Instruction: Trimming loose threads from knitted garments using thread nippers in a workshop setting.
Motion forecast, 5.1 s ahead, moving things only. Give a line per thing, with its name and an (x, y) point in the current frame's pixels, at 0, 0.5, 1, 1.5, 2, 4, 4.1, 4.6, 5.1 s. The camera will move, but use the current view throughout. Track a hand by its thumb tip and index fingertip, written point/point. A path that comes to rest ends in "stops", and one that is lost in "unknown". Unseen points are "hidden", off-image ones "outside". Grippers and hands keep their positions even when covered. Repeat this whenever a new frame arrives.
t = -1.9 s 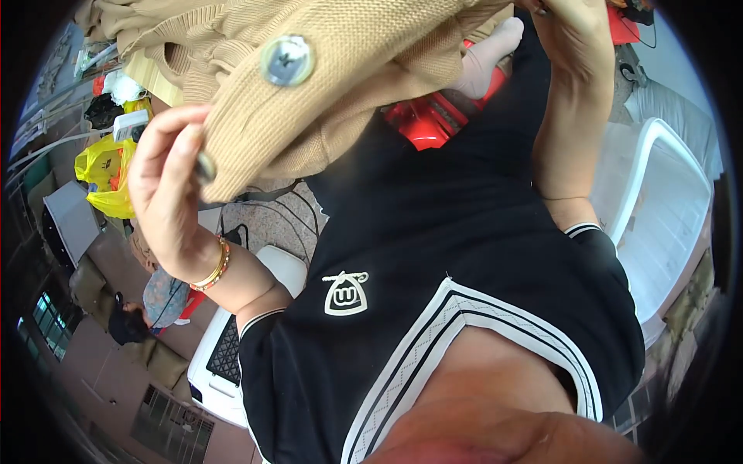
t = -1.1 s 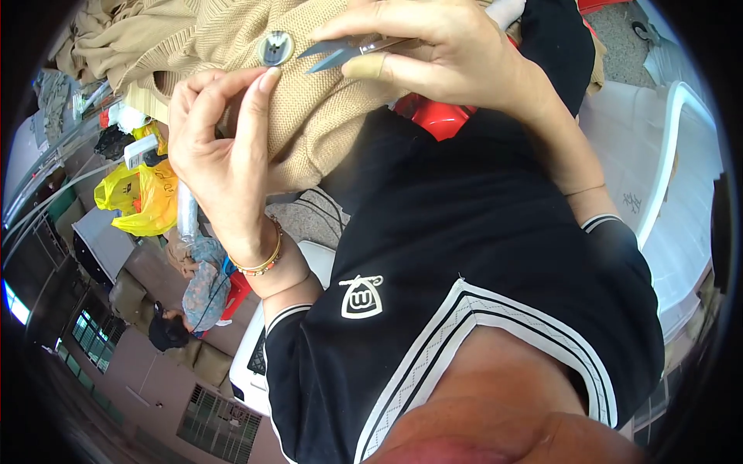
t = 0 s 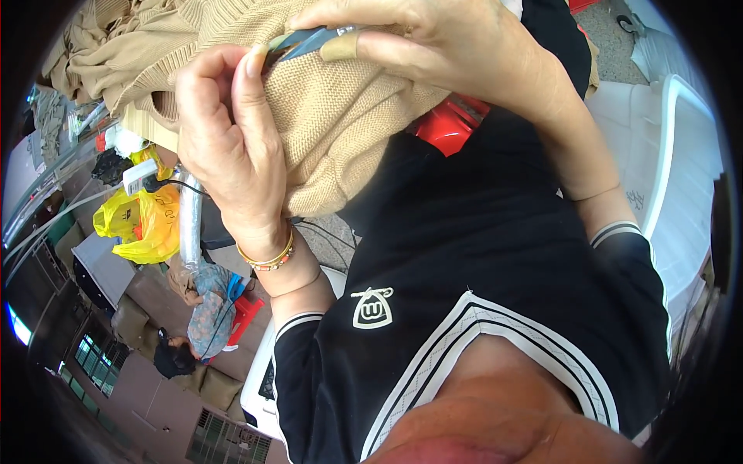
tan knitted cardigan with buttons: (331, 110) (339, 108) (344, 103) (320, 135) (354, 126) (326, 138) (327, 138) (334, 134) (315, 146)
metal thread nippers: (322, 36) (320, 33) (309, 43) (401, 26) (478, 24) (304, 77) (304, 79) (304, 73) (362, 45)
left hand: (252, 51)/(239, 52) (265, 49)/(251, 46) (267, 47)/(254, 41) (224, 162)/(223, 144) (297, 121)/(274, 93) (252, 106)/(254, 88) (252, 106)/(255, 87) (252, 106)/(257, 88) (243, 177)/(240, 162)
right hand: (349, 39)/(309, 13) (348, 41)/(323, 21) (341, 38)/(324, 29) (378, 75)/(344, 24) (477, 47)/(469, 12) (330, 51)/(296, 52) (327, 54)/(297, 55) (335, 56)/(293, 47) (343, 92)/(335, 56)

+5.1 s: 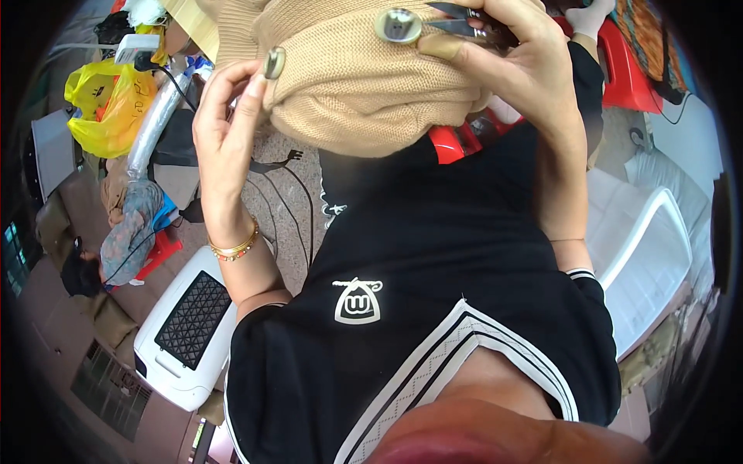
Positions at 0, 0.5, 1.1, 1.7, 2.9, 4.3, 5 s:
tan knitted cardigan with buttons: (360, 81) (417, 64) (431, 64) (413, 70) (401, 62) (396, 65) (393, 68)
metal thread nippers: (474, 23) (591, 59) (540, 41) (470, 28) outside outside outside
left hand: (257, 79)/(260, 66) outside (356, 26)/(334, 3) (356, 32)/(352, 18) outside outside outside
right hand: (430, 47)/(444, 16) (549, 46)/(565, 39) (533, 45)/outside (462, 38)/outside (451, 19)/outside (457, 6)/outside outside

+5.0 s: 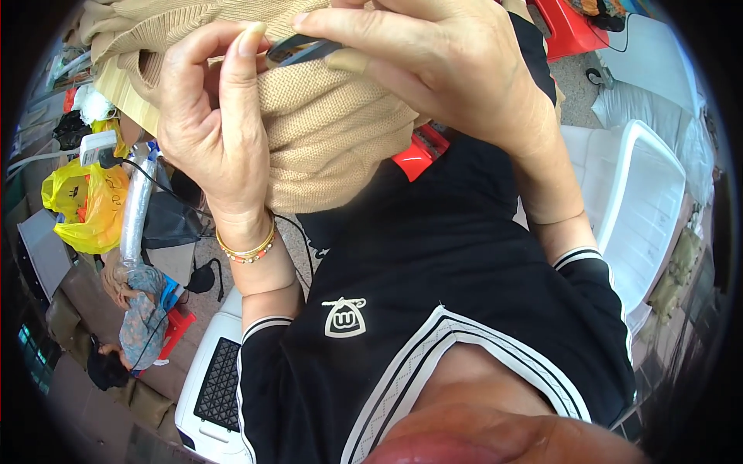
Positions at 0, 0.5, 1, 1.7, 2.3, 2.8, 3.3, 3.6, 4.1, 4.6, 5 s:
tan knitted cardigan with buttons: (325, 122) (321, 126) (306, 124) (364, 110) (353, 112) stops
metal thread nippers: (316, 49) (312, 51) (393, 45) (458, 41) (373, 25) (376, 24) (370, 30) (371, 17) (382, 16) (374, 26) (356, 23)
left hand: (249, 38)/(243, 21) (221, 49)/(208, 34) (198, 144)/(200, 136) (287, 84)/(287, 58) (288, 55)/(284, 46) (290, 42)/(287, 37) (286, 40)/(284, 36) (280, 34)/(286, 26) (283, 32)/(288, 17) (286, 27)/(285, 17) (290, 25)/(288, 17)
right hand: (363, 25)/(306, 3) (356, 47)/(324, 14) (346, 75)/(341, 44) (436, 45)/outside (357, 38)/(334, 18) (362, 41)/(340, 14) (377, 39)/(345, 8) (370, 25)/outside (378, 35)/outside (392, 28)/outside (401, 23)/outside

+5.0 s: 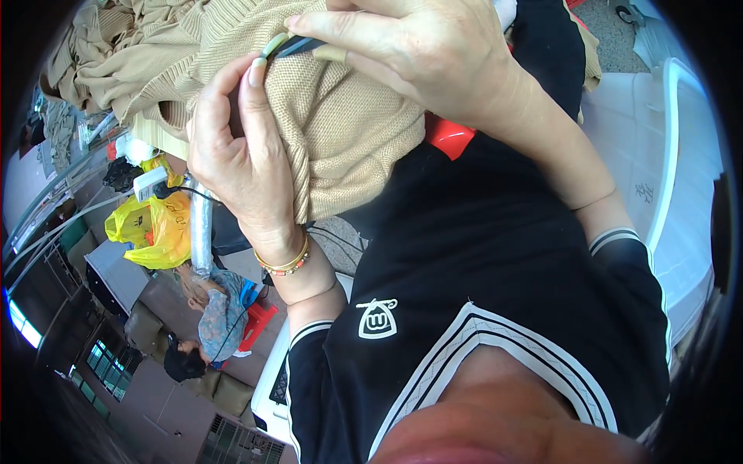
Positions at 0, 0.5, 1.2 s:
tan knitted cardigan with buttons: (337, 122) (338, 132) (337, 62)
metal thread nippers: (305, 44) (293, 61) (470, 25)
left hand: (254, 66)/(252, 58) (256, 71)/(253, 61) (235, 104)/(238, 99)
right hand: (351, 24)/(320, 1) (344, 52)/(314, 20) (444, 26)/outside

